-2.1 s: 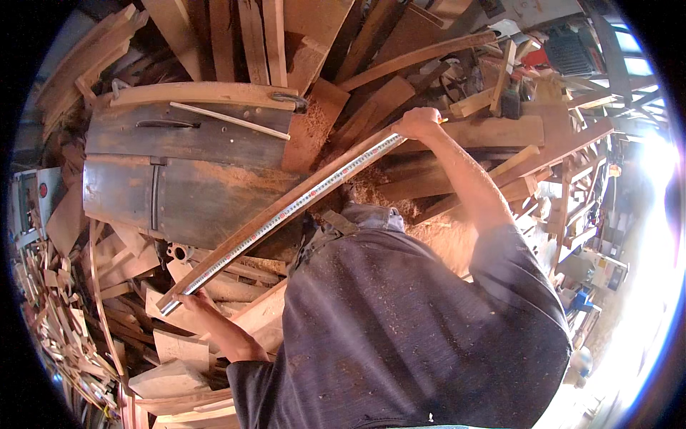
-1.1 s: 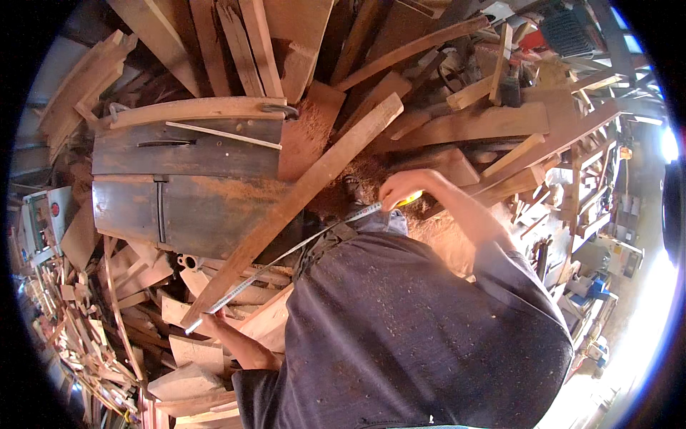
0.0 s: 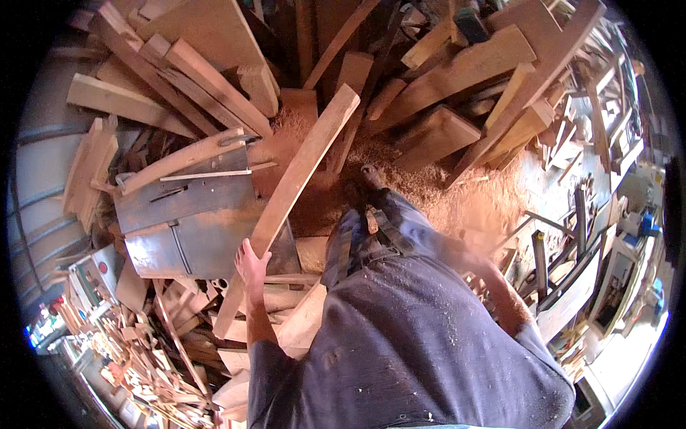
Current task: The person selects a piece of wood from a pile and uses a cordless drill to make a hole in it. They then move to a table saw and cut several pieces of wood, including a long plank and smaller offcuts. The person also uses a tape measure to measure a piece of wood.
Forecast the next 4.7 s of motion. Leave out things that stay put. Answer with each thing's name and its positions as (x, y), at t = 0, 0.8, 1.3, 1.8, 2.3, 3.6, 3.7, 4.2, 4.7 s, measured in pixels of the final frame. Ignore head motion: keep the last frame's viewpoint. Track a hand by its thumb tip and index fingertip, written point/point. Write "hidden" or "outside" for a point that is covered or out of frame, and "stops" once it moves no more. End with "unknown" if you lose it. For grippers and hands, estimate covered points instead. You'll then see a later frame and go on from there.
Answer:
long reddish wooden plank: (279, 206) (465, 194) (569, 274) (582, 281) (570, 281) (566, 280) stops
left hand: (268, 254)/(247, 240) (418, 247)/(420, 215) (567, 257)/(575, 249) (591, 262)/(595, 274) (582, 266)/(582, 277) (571, 266)/(574, 277) (572, 266)/(575, 276) (575, 260)/(577, 271) (568, 268)/(572, 278)
right hand: (450, 267)/(439, 257) (466, 294)/(466, 286) (491, 304)/(492, 301) (488, 284)/(486, 283) (497, 253)/(494, 255) (543, 248)/(541, 251) (544, 248)/(541, 250) (536, 239)/(534, 241) (537, 245)/(535, 247)

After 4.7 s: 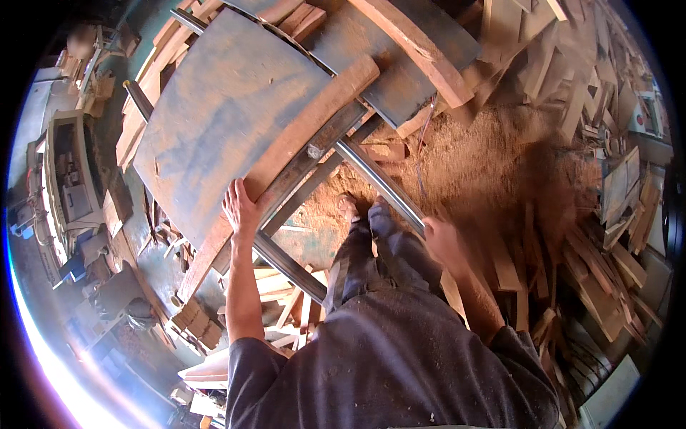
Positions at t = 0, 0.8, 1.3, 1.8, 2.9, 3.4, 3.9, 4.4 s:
long reddish wooden plank: (269, 167) (266, 163) (233, 181) (223, 204) (265, 162) (263, 156) (259, 154) (257, 150)
sliding metal saw table: (230, 118) (230, 118) (230, 118) (230, 118) (230, 118) (230, 118) (230, 118) (215, 107)
left hand: (269, 194)/(239, 179) (266, 191)/(237, 176) (243, 209)/(215, 193) (236, 222)/(207, 204) (254, 186)/(228, 168) (257, 180)/(232, 158) (256, 176)/(236, 150) (260, 162)/(234, 147)
right hand: (427, 226)/(424, 220) (431, 182)/(430, 178) (448, 106)/(446, 106) (449, 81)/(446, 82) (448, 216)/(445, 221) (439, 226)/(435, 228) (438, 223)/(439, 224) (437, 205)/(438, 202)

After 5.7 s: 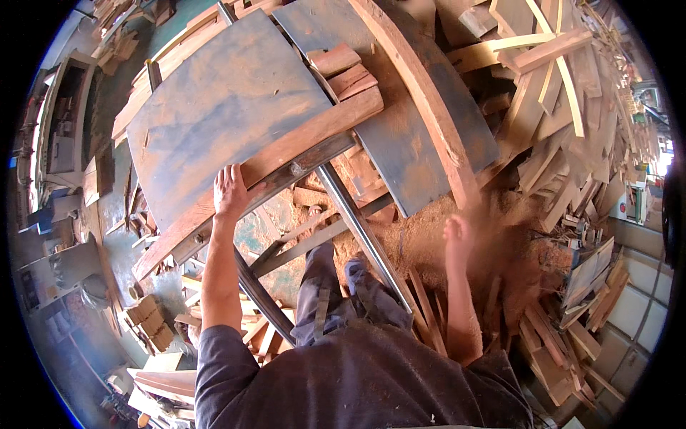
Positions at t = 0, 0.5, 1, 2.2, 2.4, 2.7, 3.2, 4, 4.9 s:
long reddish wooden plank: (255, 169) (245, 148) (255, 166) (218, 154) (218, 154) (218, 154) (218, 154) (223, 149) (233, 210)
sliding metal saw table: (227, 116) (218, 103) (220, 107) (209, 101) (209, 101) (209, 101) (209, 101) (204, 100) (231, 134)
bunch of short wooden offcut blocks: (342, 71) (342, 71) (334, 58) (394, 165) (393, 186) (387, 224) (122, 211) hidden hidden
left hand: (261, 184)/(239, 165) (248, 159)/(226, 140) (253, 167)/(231, 148) (369, 184)/(367, 179) (369, 197)/(381, 187) (373, 234)/(376, 215) (122, 271)/(132, 248) (215, 175)/(196, 152) (246, 233)/(228, 210)
right hand: (449, 223)/(449, 218) (471, 119)/(471, 111) (354, 37)/(343, 33) (420, 163)/(425, 151) (423, 195)/(432, 180) (423, 226)/(423, 208) (193, 274)/(185, 243) (416, 300)/(417, 298) (469, 206)/(465, 200)

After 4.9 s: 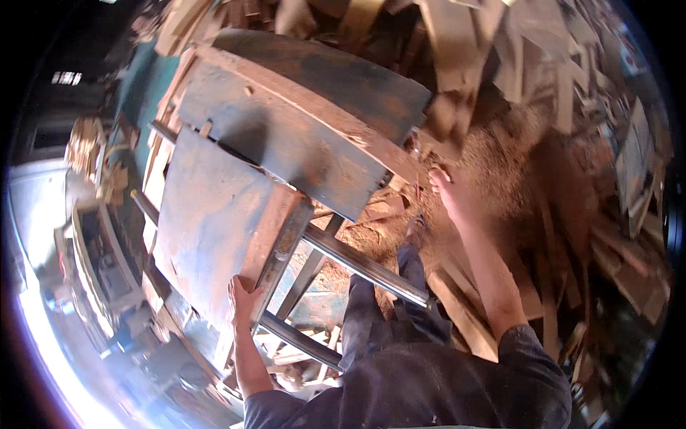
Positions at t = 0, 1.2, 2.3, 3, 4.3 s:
long reddish wooden plank: (251, 275) (274, 276) (389, 100) (361, 99) (361, 99)
sliding metal saw table: (212, 223) (229, 230) stops
long wooden plank with knot holes: (309, 103) (309, 103) (326, 102) (351, 145) (284, 249)
left hand: (261, 290)/(240, 279) (266, 319)/(246, 301) (428, 211)/(420, 211) (444, 266)/(433, 268) (241, 307)/(245, 272)
right hand: (432, 171)/(432, 165) (359, 275)/(372, 236) (481, 186)/(489, 163) (456, 263)/(453, 233) (459, 285)/(474, 247)

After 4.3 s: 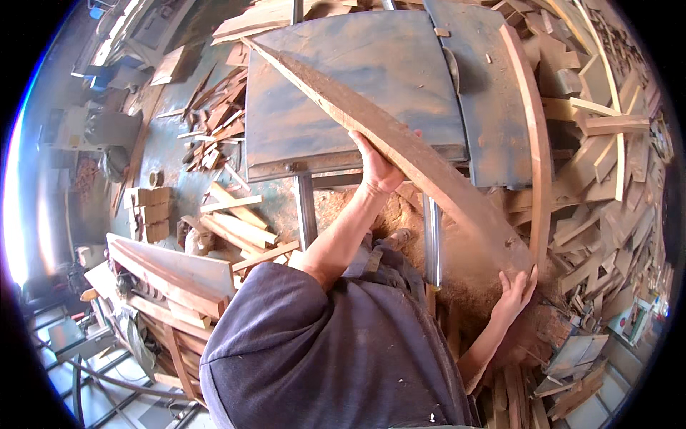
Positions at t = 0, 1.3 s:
left hand: (349, 133)/(396, 120) (326, 152)/(319, 135)
right hand: (526, 272)/(535, 264) (524, 173)/(523, 172)

